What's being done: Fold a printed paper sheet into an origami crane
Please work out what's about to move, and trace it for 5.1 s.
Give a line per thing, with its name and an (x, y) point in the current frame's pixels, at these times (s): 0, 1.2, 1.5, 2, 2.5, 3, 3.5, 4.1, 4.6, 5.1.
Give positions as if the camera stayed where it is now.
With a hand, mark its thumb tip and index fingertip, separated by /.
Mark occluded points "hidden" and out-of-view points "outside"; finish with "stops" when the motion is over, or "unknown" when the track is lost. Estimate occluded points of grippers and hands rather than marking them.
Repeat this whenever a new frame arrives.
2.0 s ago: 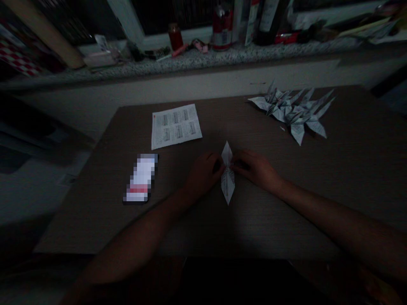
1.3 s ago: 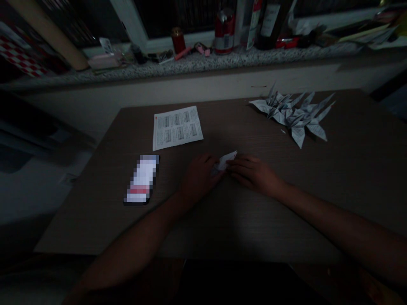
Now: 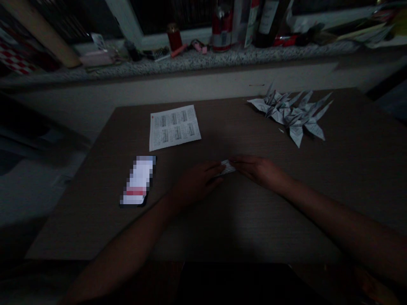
left hand: (220, 181)/(226, 170) (220, 187)/(227, 172) (220, 187)/(225, 171) (221, 187)/(225, 171) (220, 190)/(227, 175) (221, 188)/(227, 174) (220, 182)/(227, 172) (221, 175)/(221, 170) (215, 170)/(219, 165) (216, 174)/(223, 169)
right hand: (238, 170)/(228, 166) (236, 178)/(231, 153) (235, 177)/(230, 152) (226, 187)/(220, 161) (226, 188)/(220, 161) (231, 186)/(223, 159) (233, 179)/(223, 163) (235, 176)/(226, 170) (235, 168)/(226, 162) (232, 171)/(228, 168)

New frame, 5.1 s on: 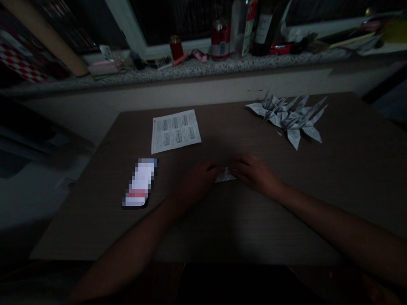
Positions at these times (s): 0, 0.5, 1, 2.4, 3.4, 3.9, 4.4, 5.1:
partly folded printed paper crane: (225, 175) (224, 177) (226, 177) (226, 166) (225, 164) (224, 170) (222, 170) (226, 169)
left hand: (216, 176)/(223, 171) (217, 177)/(220, 174) (216, 180)/(223, 173) (222, 176)/(224, 171) (225, 176)/(221, 168) (219, 177)/(219, 168) (218, 178)/(220, 170) (221, 179)/(225, 169)

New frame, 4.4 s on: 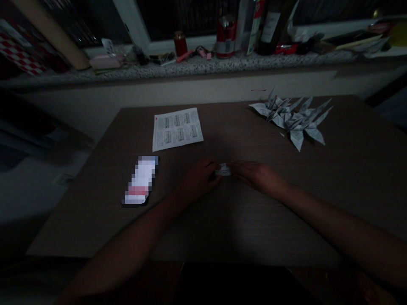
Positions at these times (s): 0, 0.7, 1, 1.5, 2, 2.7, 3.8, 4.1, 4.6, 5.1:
left hand: (219, 177)/(222, 170) (222, 179)/(226, 169) (225, 188)/(231, 174) (226, 189)/(231, 175) (225, 191)/(230, 175) (224, 192)/(229, 174) (224, 188)/(228, 177) (222, 184)/(226, 175) stops
right hand: (236, 176)/(225, 169) (239, 172)/(228, 168) (240, 173)/(231, 163) (232, 185)/(224, 162) (236, 181)/(229, 157) (232, 181)/(222, 161) (229, 190)/(220, 164) unknown

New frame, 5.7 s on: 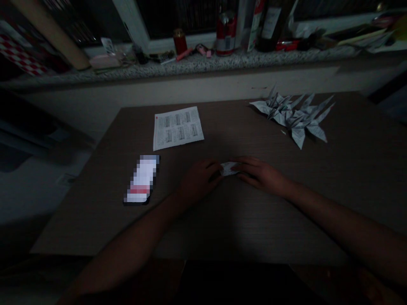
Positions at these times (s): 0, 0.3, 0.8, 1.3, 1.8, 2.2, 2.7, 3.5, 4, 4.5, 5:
partly folded printed paper crane: (228, 169) (229, 168) (230, 172) (231, 176) (230, 178) (229, 175) (228, 174) (228, 176) (228, 175) (228, 174) (229, 172)

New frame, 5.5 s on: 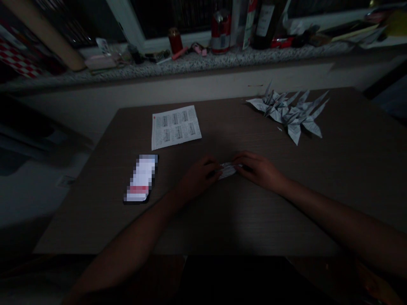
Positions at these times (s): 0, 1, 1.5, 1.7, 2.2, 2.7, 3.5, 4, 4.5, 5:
partly folded printed paper crane: (228, 170) (229, 170) (232, 172) (232, 171) (230, 179) (228, 176) (230, 171) (233, 167) (232, 169) (233, 171)
left hand: (221, 173)/(223, 171) (227, 186)/(233, 177) (231, 193)/(238, 181) (231, 189)/(235, 180) (223, 177)/(222, 165) (220, 175)/(216, 169) (223, 170)/(221, 164) (223, 173)/(225, 168) stops
right hand: (236, 169)/(229, 167) (238, 173)/(232, 169) (236, 174)/(228, 164) (236, 173)/(232, 163) (233, 176)/(228, 171) (232, 179)/(229, 172) (236, 174)/(231, 165) (240, 169)/(239, 167) (237, 170)/(239, 167) (236, 168)/(235, 163)

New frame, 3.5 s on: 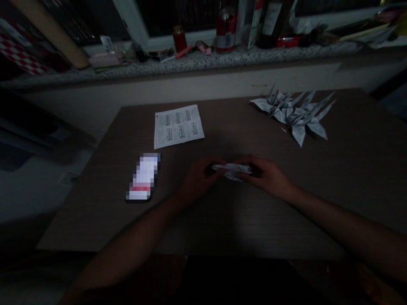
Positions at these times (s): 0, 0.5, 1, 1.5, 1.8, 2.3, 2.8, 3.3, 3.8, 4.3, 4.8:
right hand: (239, 175)/(234, 165) (244, 170)/(243, 168) (241, 170)/(242, 168) (239, 168)/(238, 163) (239, 169)/(233, 166) (238, 171)/(236, 170) (239, 171)/(237, 170) (239, 170)/(238, 171) (239, 167)/(240, 169) (239, 169)/(235, 169) (238, 171)/(235, 169)

